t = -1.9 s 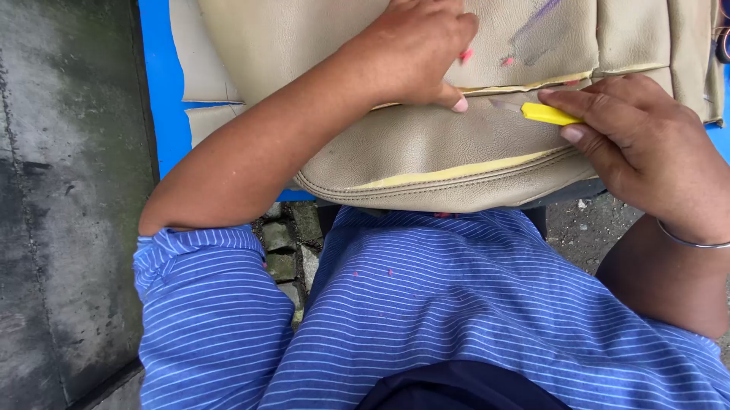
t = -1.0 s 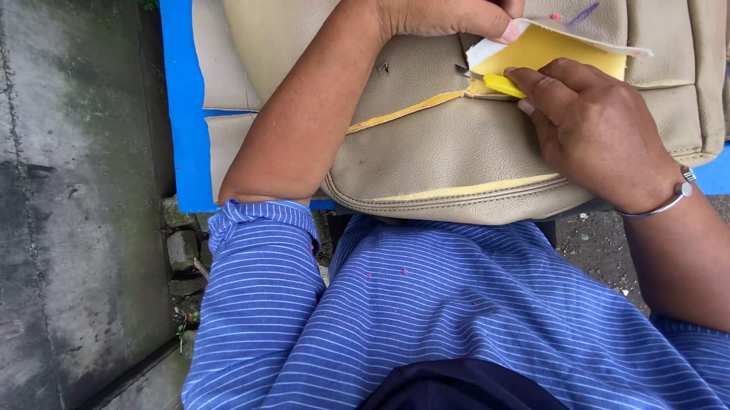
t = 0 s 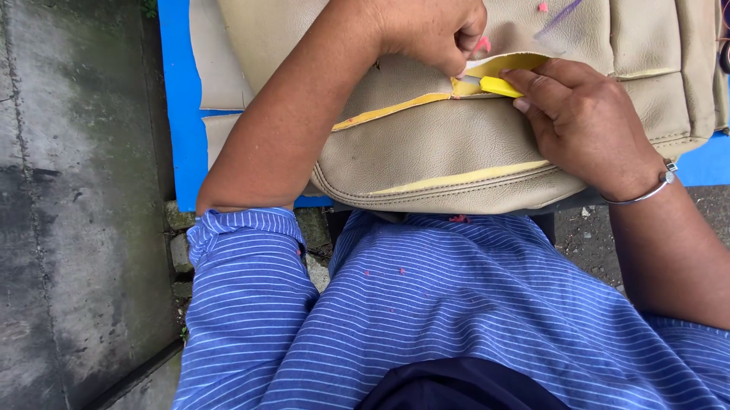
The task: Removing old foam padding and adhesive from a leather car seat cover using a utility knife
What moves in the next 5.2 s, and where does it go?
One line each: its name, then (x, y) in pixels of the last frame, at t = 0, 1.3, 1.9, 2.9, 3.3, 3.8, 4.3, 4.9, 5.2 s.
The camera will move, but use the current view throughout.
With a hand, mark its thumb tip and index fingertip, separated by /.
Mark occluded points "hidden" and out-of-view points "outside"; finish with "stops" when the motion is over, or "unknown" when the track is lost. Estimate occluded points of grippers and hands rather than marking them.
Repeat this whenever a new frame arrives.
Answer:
yellow utility knife: (500, 87) (553, 100) (491, 62) (457, 62) (456, 62) (483, 37) (461, 45) (468, 25) (471, 14)
beige leather seat cover: (462, 97) (465, 97) (458, 99) (454, 96) (453, 91) (458, 84) (460, 85) (458, 82) (452, 89)
left hand: (455, 72)/(449, 56) (455, 119)/(458, 36) (431, 55)/(423, 64) (432, 62)/(427, 65) (430, 60)/(427, 64) (441, 93)/(423, 60) (427, 54)/(427, 51) (412, 34)/(409, 37) (414, 64)/(403, 40)
right hand: (523, 101)/(506, 71) (568, 115)/(546, 85) (510, 61)/(487, 46) (490, 37)/(446, 51) (488, 37)/(446, 45) (511, 30)/(476, 24) (479, 29)/(454, 27) (493, 11)/(462, 10) (495, 8)/outside

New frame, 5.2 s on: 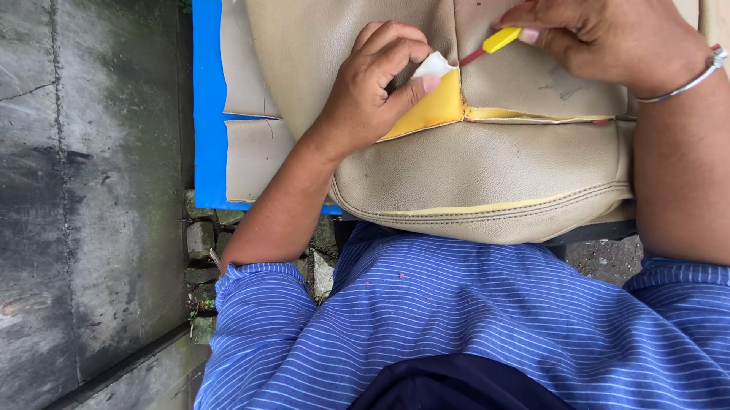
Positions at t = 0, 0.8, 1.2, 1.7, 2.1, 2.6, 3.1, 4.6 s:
yellow utility knife: (502, 39) (402, 67) (333, 108) (375, 43) (366, 54) (340, 69) (312, 140) (319, 137)
beige leather seat cover: (473, 116) (458, 131) (464, 137) (467, 125) (451, 123) (453, 132) (445, 109) (445, 111)
left hand: (438, 89)/(429, 64) (417, 152)/(396, 116) (413, 167)/(402, 137) (279, 124)/(297, 110) (307, 160)/(285, 130) (282, 150)/(238, 118) (286, 160)/(268, 127) (283, 146)/(270, 124)
right hand: (527, 35)/(505, 21) (413, 80)/(391, 59) (375, 116)/(341, 91) (392, 50)/(381, 31) (384, 61)/(372, 41) (364, 82)/(356, 59) (343, 145)/(314, 126) (351, 142)/(319, 121)

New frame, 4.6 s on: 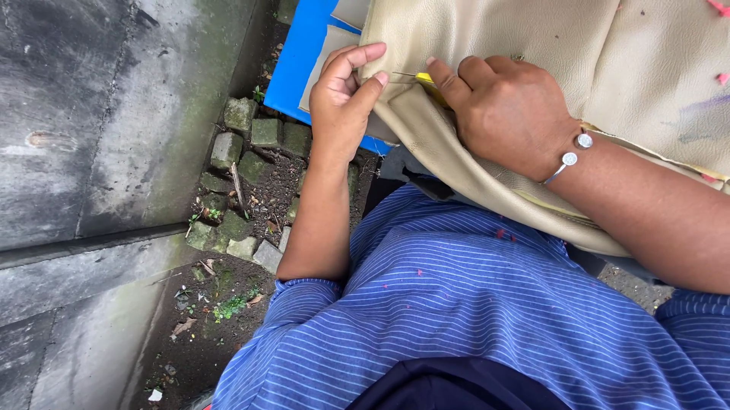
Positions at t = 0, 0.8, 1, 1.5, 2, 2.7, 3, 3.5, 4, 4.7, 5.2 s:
yellow utility knife: (424, 77) (422, 74) (419, 80) (456, 33) outside (480, 16) (457, 33) (449, 58) (494, 50) (467, 23) outside
beige leather seat cover: (568, 97) (576, 82) (574, 87) (555, 124) (635, 68) (605, 107) (632, 85) (613, 86) (588, 98) stops
left hand: (382, 74)/(380, 46) (385, 87)/(378, 39) (386, 87)/(375, 38) (391, 81)/(378, 27) (416, 29)/outside (422, 41)/outside (418, 42)/outside (417, 53)/outside (413, 60)/outside (410, 59)/(412, 13) (423, 63)/(419, 3)
right hand: (454, 95)/(432, 61) (454, 95)/(431, 57) (456, 102)/(430, 66) (445, 88)/(468, 31) (451, 26)/outside (521, 34)/outside (491, 72)/(468, 3) (480, 83)/(461, 30) (543, 75)/(505, 29) (455, 64)/(474, 7) (469, 17)/(488, 5)

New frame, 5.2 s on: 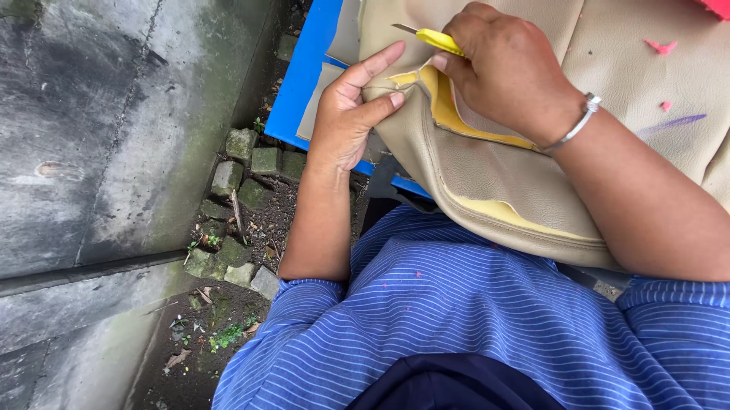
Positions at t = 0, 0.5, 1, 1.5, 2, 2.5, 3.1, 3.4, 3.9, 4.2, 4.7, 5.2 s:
yellow utility knife: (439, 41) (432, 84) (453, 85) (449, 27) (436, 94) (486, 66) (371, 60) (386, 53) (408, 67) (398, 67) (385, 86) (388, 79)
beige leather seat cover: (553, 125) (552, 125) (547, 128) (550, 135) (546, 130) (541, 130) (532, 126) (523, 121) (509, 130) (514, 131) (511, 134) (509, 134)
left hand: (404, 95)/(398, 46) (400, 96)/(393, 47) (397, 102)/(386, 49) (406, 104)/(401, 44) (401, 99)/(388, 41) (400, 99)/(357, 23) (400, 98)/(333, 29) (389, 104)/(354, 51) (379, 93)/(371, 51) (376, 94)/(370, 51) (382, 109)/(373, 50) (379, 107)/(371, 47)
right hand: (443, 57)/(458, 47) (472, 100)/(466, 83) (471, 112)/(477, 81) (443, 42)/(456, 42) (473, 104)/(478, 98) (495, 101)/(519, 69) (405, 60)/(402, 52) (388, 65)/(402, 56) (437, 72)/(414, 58) (432, 80)/(414, 56) (418, 93)/(401, 71) (428, 85)/(407, 60)

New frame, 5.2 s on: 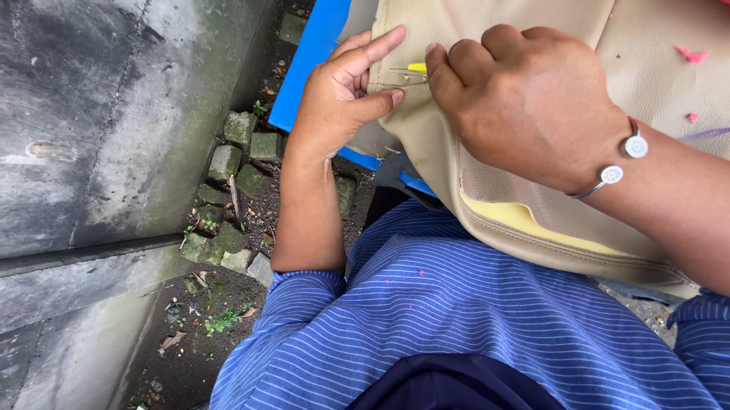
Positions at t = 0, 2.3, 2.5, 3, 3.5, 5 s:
yellow utility knife: (417, 67) hidden outside outside outside outside
beige leather seat cover: (559, 137) (723, 161) (723, 161) (692, 117) (670, 116) (640, 98)
left hand: (400, 96)/(397, 31) (535, 154)/(598, 83) (604, 173)/(667, 129) (694, 215)/outside (715, 206)/outside outside

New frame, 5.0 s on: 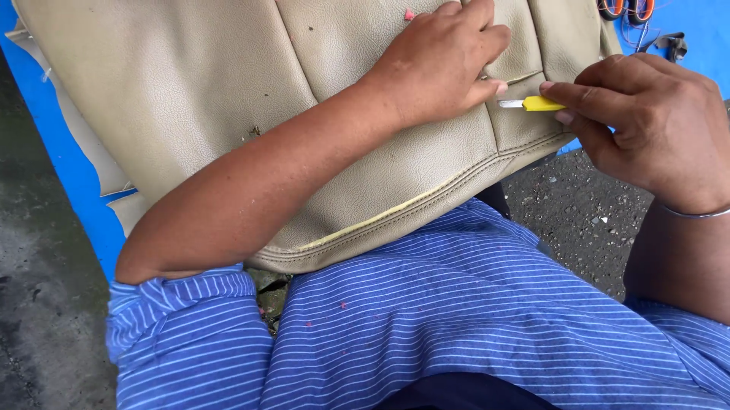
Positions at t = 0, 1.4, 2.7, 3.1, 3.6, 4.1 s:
yellow utility knife: (543, 104) (617, 41) (564, 83) (603, 59) (575, 64) (569, 36)
beige leather seat cover: (308, 102) (314, 93) (288, 94) (287, 94) (295, 89) (295, 88)
left hand: (500, 84)/(491, 54) (523, 64)/(518, 53) (516, 65)/(505, 62) (521, 53)/(507, 55) (524, 56)/(515, 58) (523, 55)/(525, 52)
right hand: (569, 104)/(545, 84) (641, 67)/(635, 29) (588, 90)/(585, 88) (613, 69)/(602, 42) (603, 59)/(575, 48) (597, 31)/(570, 23)

